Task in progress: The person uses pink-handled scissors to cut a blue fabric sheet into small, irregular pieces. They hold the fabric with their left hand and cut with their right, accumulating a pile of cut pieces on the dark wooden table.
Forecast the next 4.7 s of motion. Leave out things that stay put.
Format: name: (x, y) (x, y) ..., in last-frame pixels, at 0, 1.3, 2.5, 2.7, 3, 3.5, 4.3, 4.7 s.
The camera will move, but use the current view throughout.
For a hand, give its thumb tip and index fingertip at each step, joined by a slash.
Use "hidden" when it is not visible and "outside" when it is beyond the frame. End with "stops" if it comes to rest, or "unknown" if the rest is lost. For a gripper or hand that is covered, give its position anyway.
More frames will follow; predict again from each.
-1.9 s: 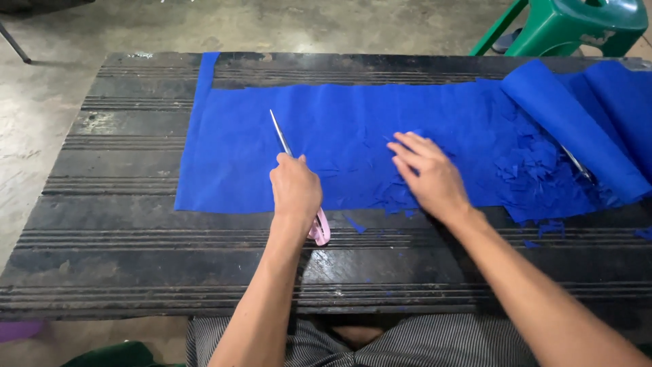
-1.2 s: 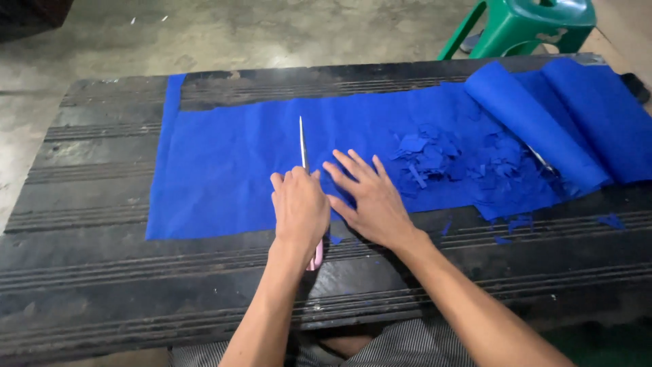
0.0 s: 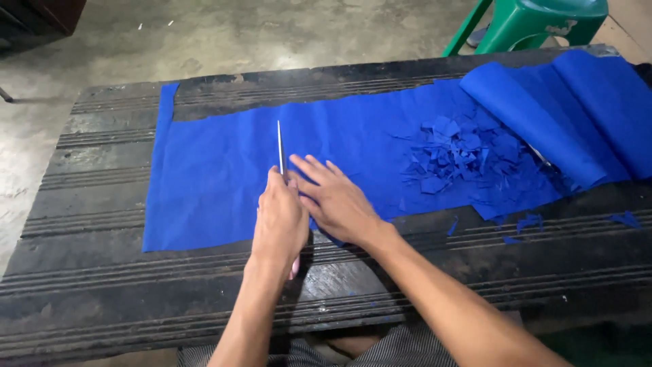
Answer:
pink-handled scissors: (285, 197) (262, 215) (294, 210) (292, 211) (280, 199) (297, 201) (298, 202) (328, 183)
pile of blue fabric scraps: (464, 158) (478, 159) (469, 150) (466, 164) (466, 164) (466, 164) (474, 164) (470, 159)
left hand: (290, 184)/(279, 171) (269, 206)/(275, 202) (317, 206)/(315, 199) (316, 204)/(305, 196) (314, 190)/(292, 183) (338, 199)/(310, 183) (337, 201)/(311, 185) (354, 172)/(346, 175)
right hand: (302, 201)/(290, 179) (406, 167)/(401, 147) (420, 162)/(418, 146) (373, 196)/(370, 173) (357, 200)/(363, 177) (375, 182)/(369, 159) (462, 122)/(457, 108) (444, 139)/(451, 135)

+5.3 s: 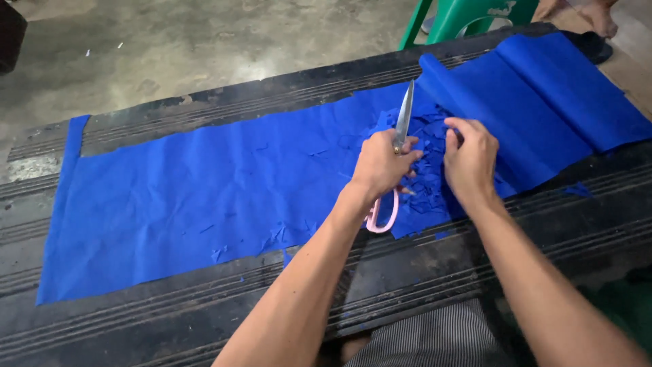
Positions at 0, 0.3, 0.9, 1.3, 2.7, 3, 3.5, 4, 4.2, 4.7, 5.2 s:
pink-handled scissors: (395, 156) (391, 172) (389, 167) (379, 167) (294, 232) (282, 236) (287, 237) (284, 215) (279, 216) (286, 203) (339, 195)
clear pen with black tip: (427, 142) (433, 135) (439, 125) (452, 105) (317, 219) (294, 231) (290, 229) (278, 200) (272, 193) (272, 185) (216, 200)
left hand: (423, 156)/(411, 158) (416, 167)/(405, 171) (411, 162)/(403, 166) (400, 162)/(396, 165) (329, 221)/(319, 210) (313, 224)/(308, 219) (308, 214)/(310, 220) (289, 192)/(284, 197) (290, 188)/(287, 196) (289, 177)/(287, 187) (250, 186)/(237, 189)
right hand: (451, 131)/(445, 123) (426, 141)/(427, 130) (432, 135)/(438, 116) (445, 112)/(448, 101) (317, 198)/(325, 201) (310, 212)/(313, 210) (315, 205)/(320, 205) (296, 220)/(297, 220) (296, 238)/(310, 225) (303, 258)/(307, 253) (319, 252)/(333, 247)

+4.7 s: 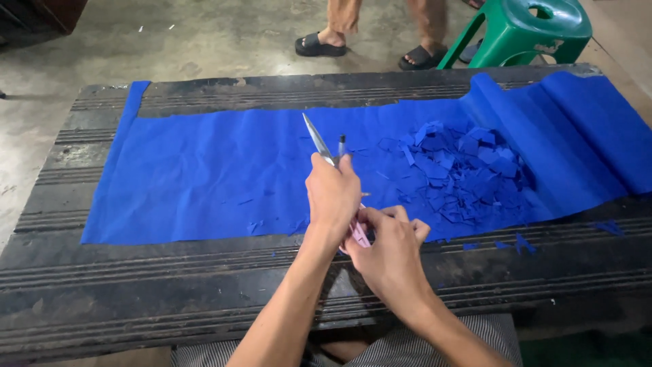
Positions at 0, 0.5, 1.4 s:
pink-handled scissors: (337, 181) (390, 181) (389, 207)
clear pen with black tip: (341, 156) (277, 166) (254, 183)
left hand: (344, 157)/(339, 168) (302, 163)/(289, 163) (359, 205)/(357, 188)
right hand: (344, 236)/(348, 232) (364, 231)/(376, 229) (367, 235)/(384, 248)

